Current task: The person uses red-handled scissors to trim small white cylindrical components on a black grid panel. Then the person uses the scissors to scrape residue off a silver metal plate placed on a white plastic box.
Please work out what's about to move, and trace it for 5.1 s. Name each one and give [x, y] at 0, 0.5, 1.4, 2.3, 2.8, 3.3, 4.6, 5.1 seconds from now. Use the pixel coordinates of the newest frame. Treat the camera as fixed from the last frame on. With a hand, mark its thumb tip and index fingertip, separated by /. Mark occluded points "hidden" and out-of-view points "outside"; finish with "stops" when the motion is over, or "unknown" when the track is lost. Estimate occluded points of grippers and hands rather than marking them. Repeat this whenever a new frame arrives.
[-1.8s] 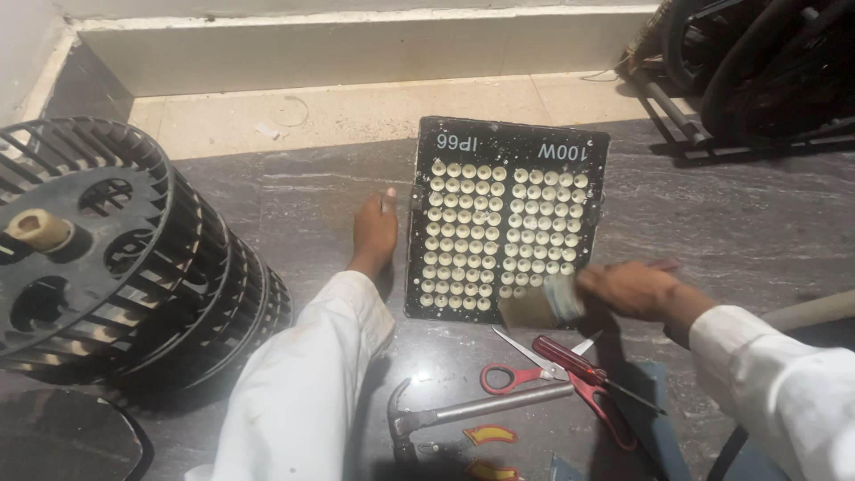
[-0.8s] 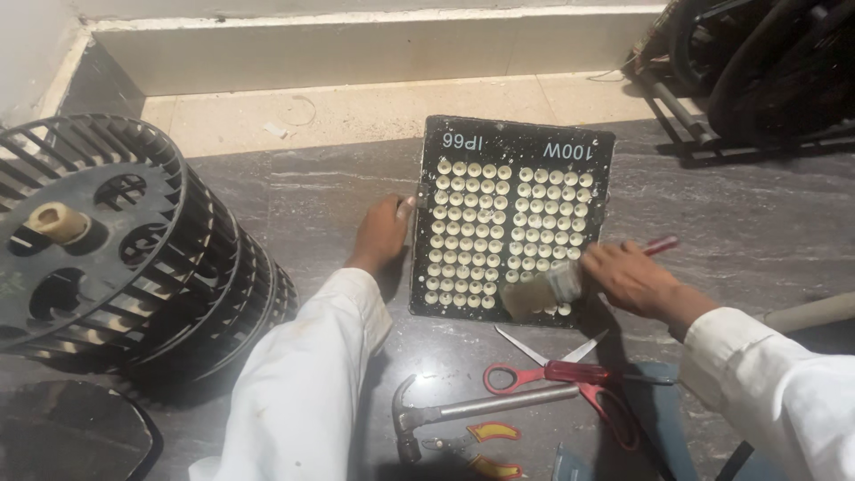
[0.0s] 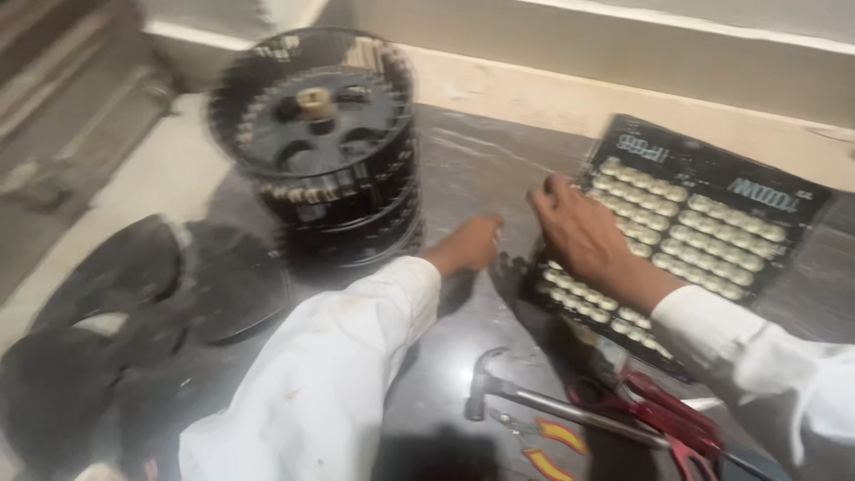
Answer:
silver metal plate with residue: hidden hidden outside [261, 477] [323, 415] [336, 415] [328, 396] [335, 387]
white-faced thin metal board: hidden outside outside outside [280, 433] [292, 418] [333, 347] [370, 349]
left hand: [499, 243]/[504, 225] [345, 331]/[341, 322] [215, 338]/[203, 341] [176, 413]/[165, 404] [186, 404]/[188, 400] [258, 391]/[242, 376] [243, 328]/[261, 353] [274, 362]/[272, 362]
right hand: [553, 233]/[546, 198] [348, 291]/[326, 273] [323, 317]/[305, 297] [309, 418]/[315, 399] [403, 322]/[402, 304] [388, 372]/[373, 309] [414, 343]/[391, 326] [425, 360]/[415, 332]

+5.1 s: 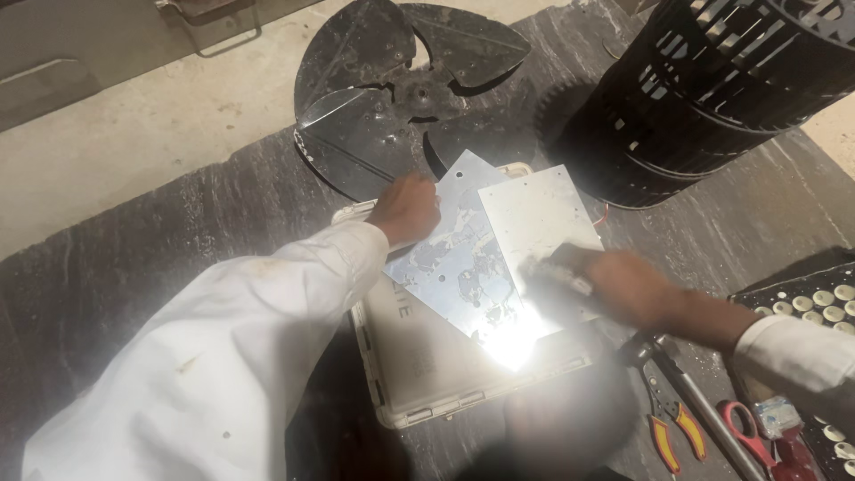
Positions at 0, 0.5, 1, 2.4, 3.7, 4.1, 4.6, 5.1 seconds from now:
red-handled scissors: [755, 448] [755, 448] [755, 448] [755, 448] outside [688, 366] [610, 301] [628, 312]
silver metal plate with residue: [461, 257] [465, 263] [481, 247] [470, 245] [487, 261] [491, 269] stops
white-faced thin metal board: [545, 247] [622, 250] stops
left hand: [434, 201]/[427, 200] [445, 187]/[437, 166] [474, 133]/[464, 126] [487, 128]/[457, 122] [481, 152]/[469, 172] [469, 170]/[464, 157] [465, 189]/[469, 174] [466, 191]/[466, 174]
right hand: [564, 292]/[564, 265] [607, 266]/[606, 267] [661, 304]/[660, 292] outside outside [685, 379]/[703, 367] [616, 327]/[612, 308] [634, 343]/[630, 314]

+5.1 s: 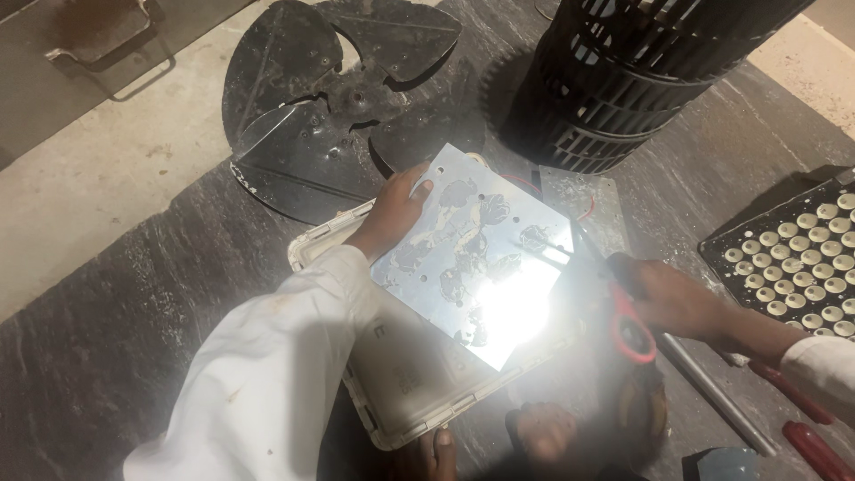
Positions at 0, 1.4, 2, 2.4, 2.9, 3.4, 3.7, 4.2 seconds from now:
red-handled scissors: [604, 281] [551, 273] [543, 274] [558, 275] [552, 248] [552, 247] [561, 245] [556, 252]
left hand: [428, 184]/[425, 165] [448, 205]/[432, 166] stops
right hand: [619, 302]/[610, 274] [579, 305]/[584, 299] [581, 306]/[594, 303] [582, 286]/[559, 269] [576, 270]/[561, 235] [562, 262]/[581, 256] [578, 260]/[581, 250] [570, 253]/[563, 240]

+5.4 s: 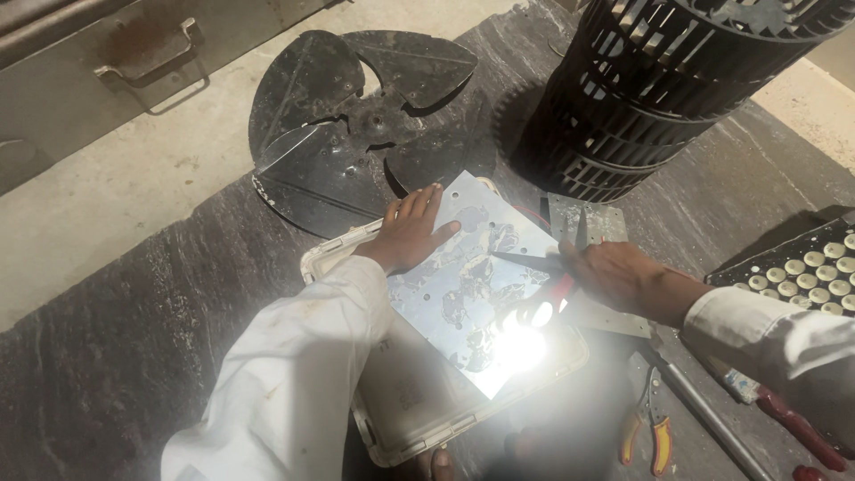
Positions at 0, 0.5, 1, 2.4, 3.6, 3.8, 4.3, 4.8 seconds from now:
red-handled scissors: [566, 267] [585, 291] [563, 274] [538, 302] [580, 238] [593, 233] [540, 267] [532, 257]
silver metal plate with residue: [478, 281] [473, 281] hidden [476, 280] [479, 278] [476, 278] [468, 271] [468, 267]
right hand: [566, 271]/[587, 281] [566, 317]/[522, 285] [557, 287]/[555, 282] [535, 305]/[520, 295] [584, 243]/[602, 245] [608, 239]/[622, 243] [550, 271]/[556, 260] [533, 261]/[533, 249]

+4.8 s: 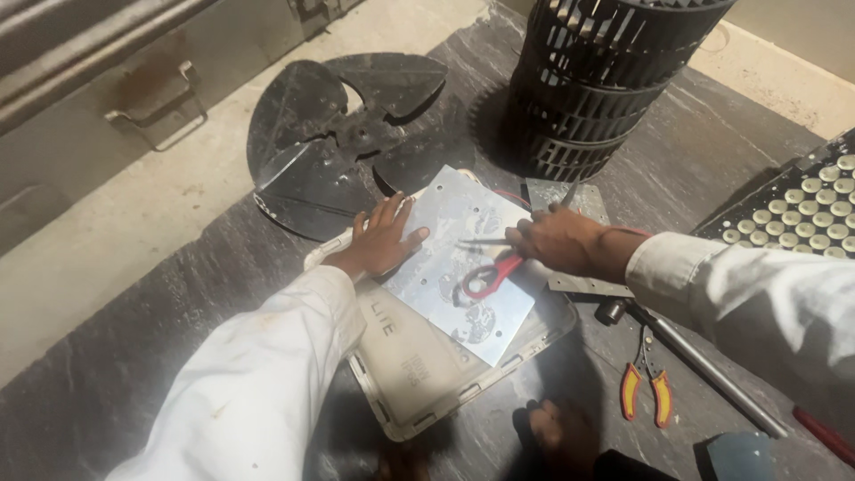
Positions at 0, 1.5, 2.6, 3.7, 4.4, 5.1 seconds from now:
red-handled scissors: [524, 246] [552, 249] [537, 254] [557, 230] [551, 224] [545, 225]
silver metal plate with residue: [465, 265] [458, 277] stops
left hand: [424, 233]/[408, 199] [433, 244]/[412, 202] [438, 248]/[415, 208] stops
right hand: [525, 249]/[524, 239] [562, 246]/[570, 237] [533, 252]/[540, 259] [543, 249]/[542, 241] [528, 239]/[539, 221] [529, 231]/[539, 218]

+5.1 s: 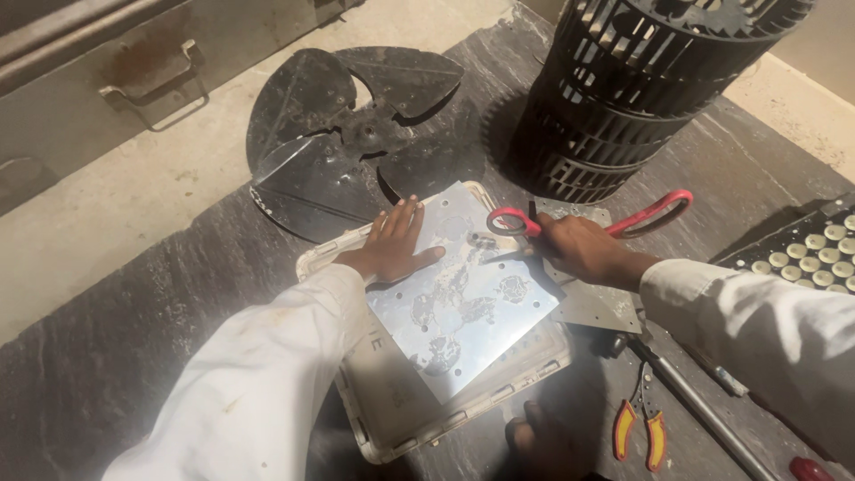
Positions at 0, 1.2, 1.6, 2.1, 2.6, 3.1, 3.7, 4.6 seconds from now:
red-handled scissors: [550, 240] [549, 247] [550, 231] [555, 232] [564, 256] [562, 262] [557, 273] [515, 265]
left hand: [440, 254]/[419, 205] [442, 252]/[421, 206] [442, 252]/[419, 204] [442, 252]/[420, 205] [441, 250]/[419, 204] [441, 250]/[421, 204] [444, 251]/[422, 204] [432, 235]/[426, 202]
right hand: [533, 246]/[544, 233] [526, 261]/[544, 251] [526, 243]/[545, 230] [530, 240]/[546, 229] [579, 260]/[517, 240] [569, 262]/[537, 231] [550, 292]/[522, 248] [512, 258]/[489, 233]

